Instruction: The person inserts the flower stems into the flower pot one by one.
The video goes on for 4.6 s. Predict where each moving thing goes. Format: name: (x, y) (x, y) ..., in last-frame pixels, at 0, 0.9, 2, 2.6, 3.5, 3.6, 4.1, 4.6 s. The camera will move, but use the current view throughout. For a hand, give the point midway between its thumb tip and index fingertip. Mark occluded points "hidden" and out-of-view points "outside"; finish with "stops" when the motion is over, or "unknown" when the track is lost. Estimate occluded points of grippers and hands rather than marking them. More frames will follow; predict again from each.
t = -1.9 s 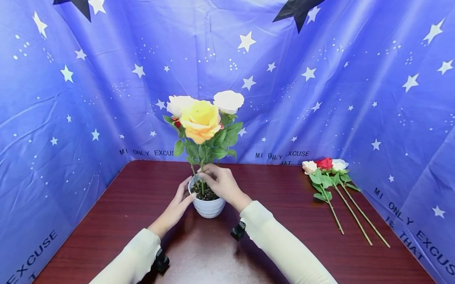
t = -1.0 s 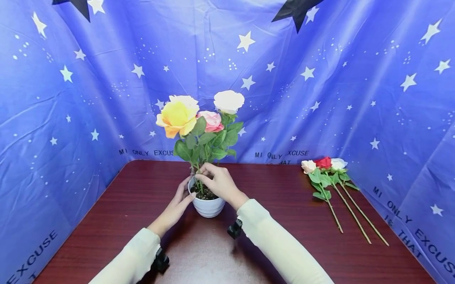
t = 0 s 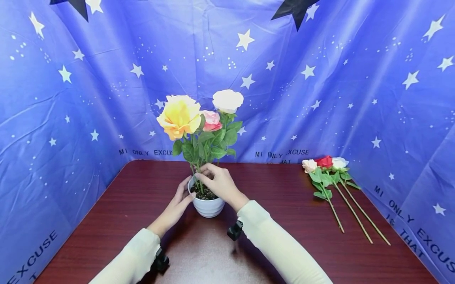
pale peach rose: (311, 170) (311, 170) (311, 170) (311, 170) (311, 170) (311, 170) (312, 165) (315, 154)
right hand: (199, 174) (210, 176) (268, 178) (313, 181) (331, 194) (331, 194) (331, 191) (329, 183)

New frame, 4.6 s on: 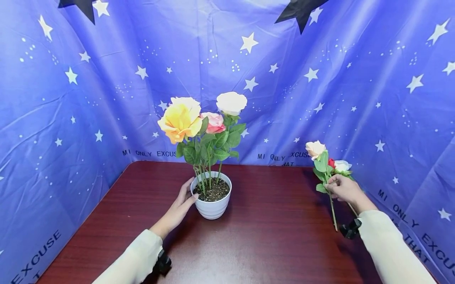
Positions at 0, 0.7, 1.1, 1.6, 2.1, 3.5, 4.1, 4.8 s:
pale peach rose: (318, 156) (320, 142) (311, 137) (297, 132) (284, 123) (233, 119) (228, 120) (229, 123)
right hand: (331, 186) (325, 176) (315, 172) (299, 169) (281, 163) (232, 156) (228, 158) (227, 160)

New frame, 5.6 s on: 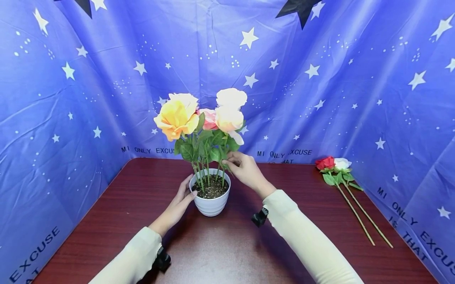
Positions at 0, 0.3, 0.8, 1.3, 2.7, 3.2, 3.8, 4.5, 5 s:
pale peach rose: (229, 126) (218, 128) (218, 129) (215, 129) (221, 127) stops
right hand: (227, 162) (224, 164) (223, 166) (223, 168) (224, 165) (224, 165) (228, 163) (265, 165) (313, 174)

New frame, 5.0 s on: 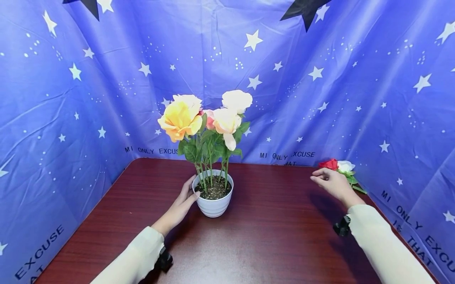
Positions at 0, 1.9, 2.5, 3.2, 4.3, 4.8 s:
red rose: (331, 166) (330, 170) (327, 163) (335, 141) (326, 117) (311, 106)
right hand: (317, 176) (354, 207) (352, 200) (350, 186) (326, 165) (306, 162)

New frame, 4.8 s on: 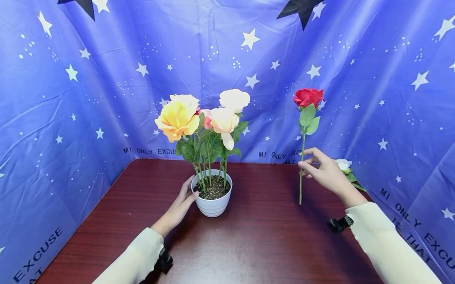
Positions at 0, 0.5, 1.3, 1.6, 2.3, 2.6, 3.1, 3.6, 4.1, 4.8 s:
red rose: (308, 105) (293, 98) (262, 89) (248, 90) (214, 105) (213, 106) (205, 111) (205, 113) (210, 114) (208, 117)
right hand: (304, 160) (284, 158) (246, 154) (235, 155) (218, 157) (218, 157) (216, 162) (213, 166) (215, 170) (213, 171)

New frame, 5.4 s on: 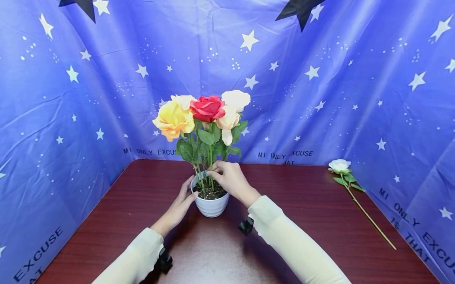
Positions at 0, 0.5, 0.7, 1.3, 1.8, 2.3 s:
right hand: (212, 174) (211, 174) (213, 172) (232, 173) (268, 174) (301, 170)

